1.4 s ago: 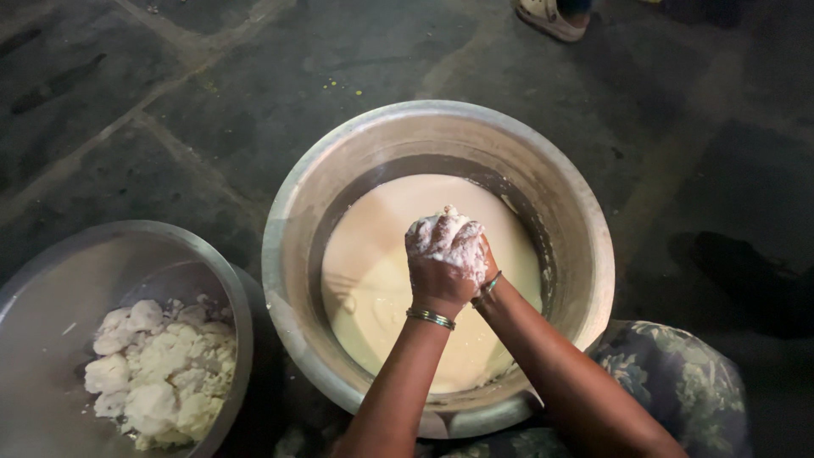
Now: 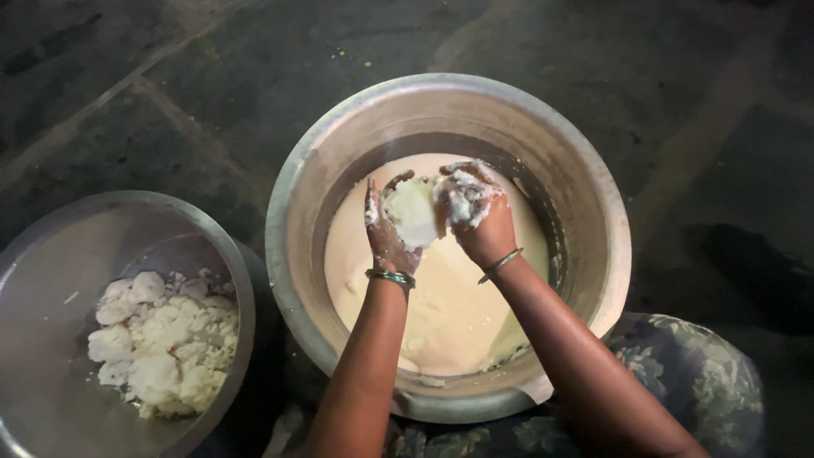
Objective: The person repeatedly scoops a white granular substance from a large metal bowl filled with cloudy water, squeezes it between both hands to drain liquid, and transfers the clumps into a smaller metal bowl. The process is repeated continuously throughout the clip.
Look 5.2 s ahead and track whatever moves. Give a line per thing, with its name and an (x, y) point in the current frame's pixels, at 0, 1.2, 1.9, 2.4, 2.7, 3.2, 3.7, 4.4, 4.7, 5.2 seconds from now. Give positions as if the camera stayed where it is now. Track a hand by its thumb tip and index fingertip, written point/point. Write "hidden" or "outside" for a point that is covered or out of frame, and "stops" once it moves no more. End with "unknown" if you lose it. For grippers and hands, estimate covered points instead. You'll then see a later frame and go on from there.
white granular clump: (413, 211) (438, 226) (438, 215) (442, 204) (467, 206) (454, 208) (463, 217) stops
left hand: (368, 185)/(406, 174) (428, 209)/(437, 197) (419, 201)/(427, 185) (413, 194)/(421, 181) (445, 198)/(451, 180) (497, 214)/(477, 174) (493, 212)/(480, 183) (492, 215)/(490, 201) (487, 215)/(483, 203) (485, 213)/(480, 206)
right hand: (444, 199)/(443, 186) (417, 239)/(426, 223) (420, 233)/(423, 211) (491, 169)/(447, 167) (495, 170)/(447, 166) (480, 194)/(453, 191) (478, 198)/(455, 197) (478, 202)/(461, 201) (477, 203)/(461, 201) (469, 202)/(455, 202)

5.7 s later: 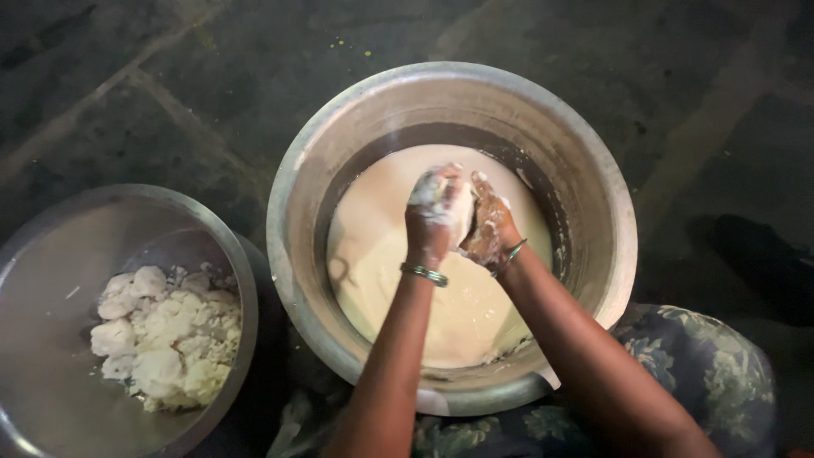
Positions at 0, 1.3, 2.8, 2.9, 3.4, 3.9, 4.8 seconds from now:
white granular clump: (458, 207) (426, 226) (485, 199) (488, 196) (220, 234) (83, 320) (83, 320)
left hand: (456, 178)/(455, 168) (412, 200)/(434, 194) (437, 216)/(423, 200) (437, 225)/(421, 231) (454, 236)/(432, 220) (450, 243)/(439, 240) (410, 241)/(396, 213)
right hand: (473, 173)/(440, 181) (411, 242)/(416, 221) (491, 168)/(464, 177) (493, 164)/(462, 176) (250, 152)/(199, 211) (465, 127)/(447, 134) (443, 197)/(442, 162)

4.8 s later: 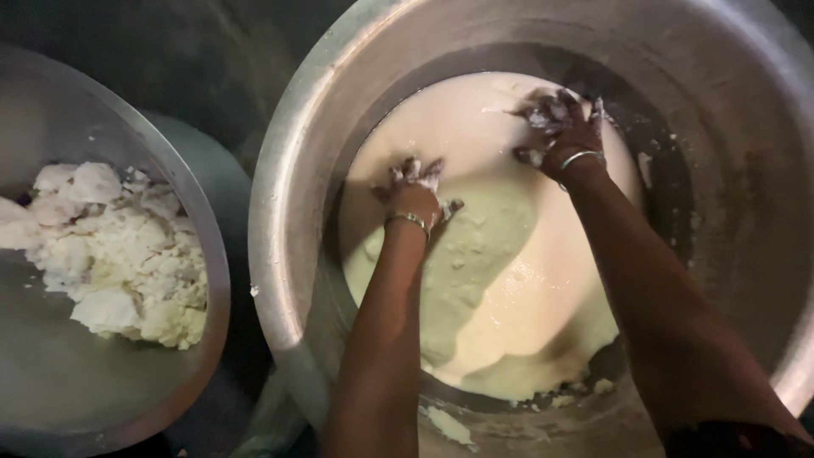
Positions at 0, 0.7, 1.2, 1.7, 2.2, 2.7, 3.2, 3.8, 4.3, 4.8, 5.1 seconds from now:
white granular clump: hidden hidden hidden (464, 350) (491, 253) (512, 248) (500, 266) (511, 276) (511, 274) (529, 245) (571, 239)
left hand: (449, 202)/(440, 157) (470, 267)/(453, 234) (473, 295)/(460, 271) (471, 267)/(460, 246) (436, 172)/(434, 123) (413, 222)/(481, 190) (454, 220)/(515, 193) (470, 204)/(531, 199) (472, 211)/(517, 192) (501, 206)/(529, 167) (602, 241)/(573, 184)
right hand: (510, 154)/(523, 101) (531, 271)/(540, 257) (463, 322)/(458, 310) (425, 333)/(422, 321) (483, 214)/(446, 205) (598, 214)/(535, 175) (535, 259)/(527, 215) (475, 288)/(478, 260) (484, 284)/(479, 251) (628, 198)/(565, 156) (630, 189)/(572, 167)

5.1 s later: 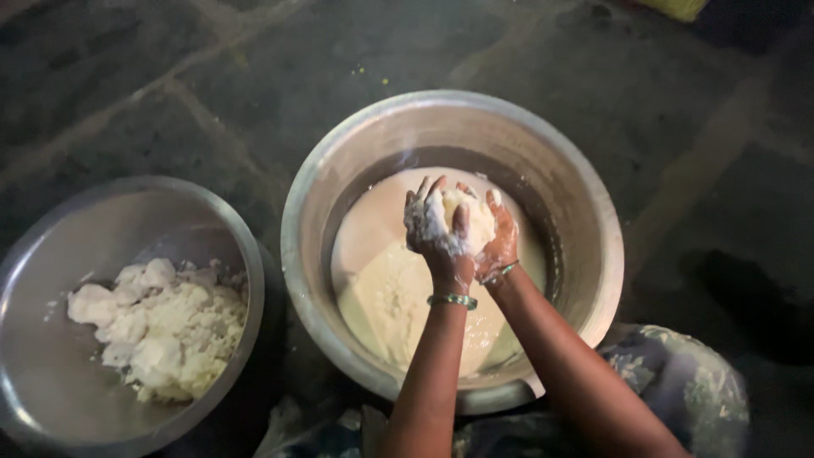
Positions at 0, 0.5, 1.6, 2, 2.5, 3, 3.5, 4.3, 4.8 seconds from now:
white granular clump: (466, 221) (462, 227) (420, 226) (429, 230) (426, 248) (428, 250) (420, 242) (461, 218) (450, 222)
left hand: (466, 202)/(443, 179) (491, 216)/(479, 200) (383, 210)/(406, 194) (390, 207)/(430, 192) (395, 217)/(424, 206) (402, 224)/(425, 212) (399, 222)/(419, 207) (442, 198)/(432, 176) (485, 228)/(471, 202)
right hand: (495, 194)/(461, 190) (479, 202)/(459, 207) (456, 200)/(433, 205) (410, 242)/(414, 206) (403, 258)/(404, 229) (408, 258)/(410, 235) (401, 249)/(400, 227) (496, 186)/(451, 181) (470, 197)/(436, 197)

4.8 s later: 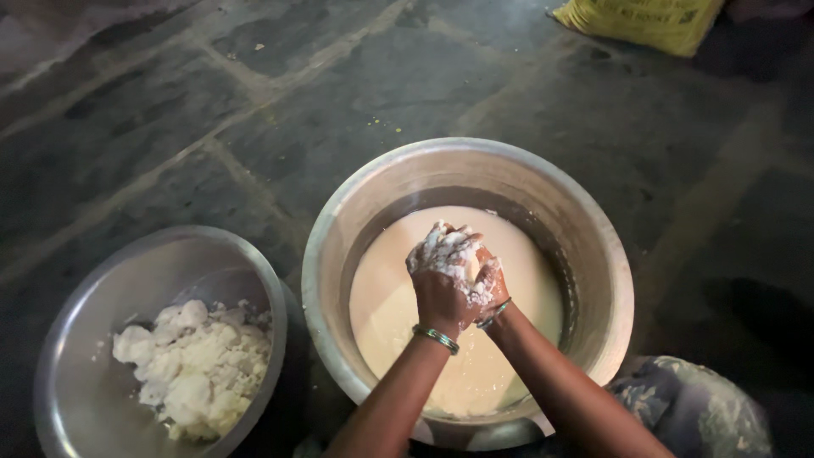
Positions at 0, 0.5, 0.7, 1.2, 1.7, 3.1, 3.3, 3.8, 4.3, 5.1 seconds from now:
white granular clump: (460, 258) (464, 272) (466, 271) (464, 279) (466, 281) (471, 282) (471, 281) (473, 280) (469, 278) (454, 264)
left hand: (493, 263)/(477, 239) (493, 271)/(489, 257) (495, 270)/(491, 256) (493, 276)/(488, 263) (491, 280)/(488, 266) (499, 283)/(496, 269) (500, 285)/(498, 271) (501, 285)/(499, 271) (491, 281)/(488, 269) (427, 245)/(451, 234)
right hand: (479, 233)/(446, 235) (473, 247)/(450, 247) (471, 251)/(452, 250) (468, 256)/(455, 257) (475, 259)/(463, 263) (482, 256)/(469, 264) (483, 258)/(468, 265) (487, 255)/(473, 264) (484, 256)/(465, 261) (441, 270)/(437, 241)

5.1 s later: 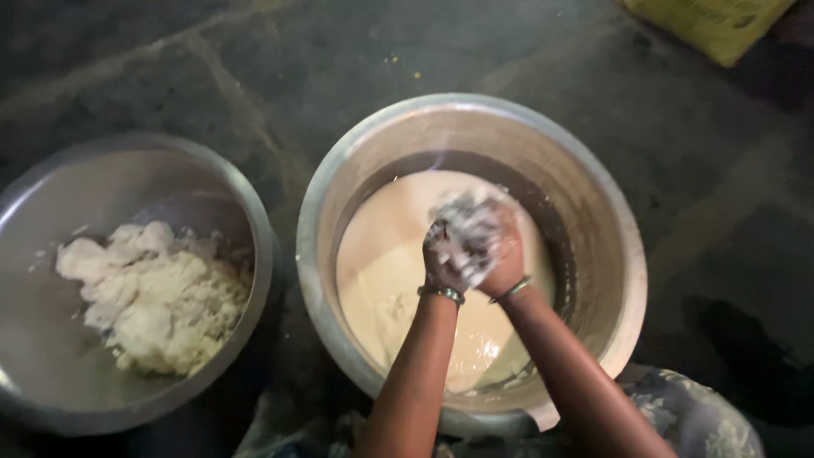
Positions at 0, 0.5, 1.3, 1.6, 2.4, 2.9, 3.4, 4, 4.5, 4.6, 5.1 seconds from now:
white granular clump: (463, 238) (464, 247) (473, 245) (471, 244) (474, 242) (472, 236) (513, 223) (502, 223) (508, 236) (513, 235) (526, 235)
left hand: (434, 212)/(463, 206) (443, 228)/(464, 220) (449, 225)/(469, 216) (440, 225)/(464, 215) (441, 220)/(468, 210) (481, 231)/(472, 204) (488, 205)/(490, 185) (538, 226)/(529, 186) (535, 237)/(534, 213) (539, 239)/(540, 214) (549, 235)/(552, 212)
right hand: (451, 243)/(455, 212) (445, 268)/(443, 242) (456, 266)/(461, 239) (449, 264)/(455, 238) (447, 258)/(455, 232) (445, 245)/(454, 220) (553, 181)/(505, 179) (479, 223)/(492, 201) (481, 229)/(498, 204) (484, 230)/(502, 205) (491, 232)/(514, 203)

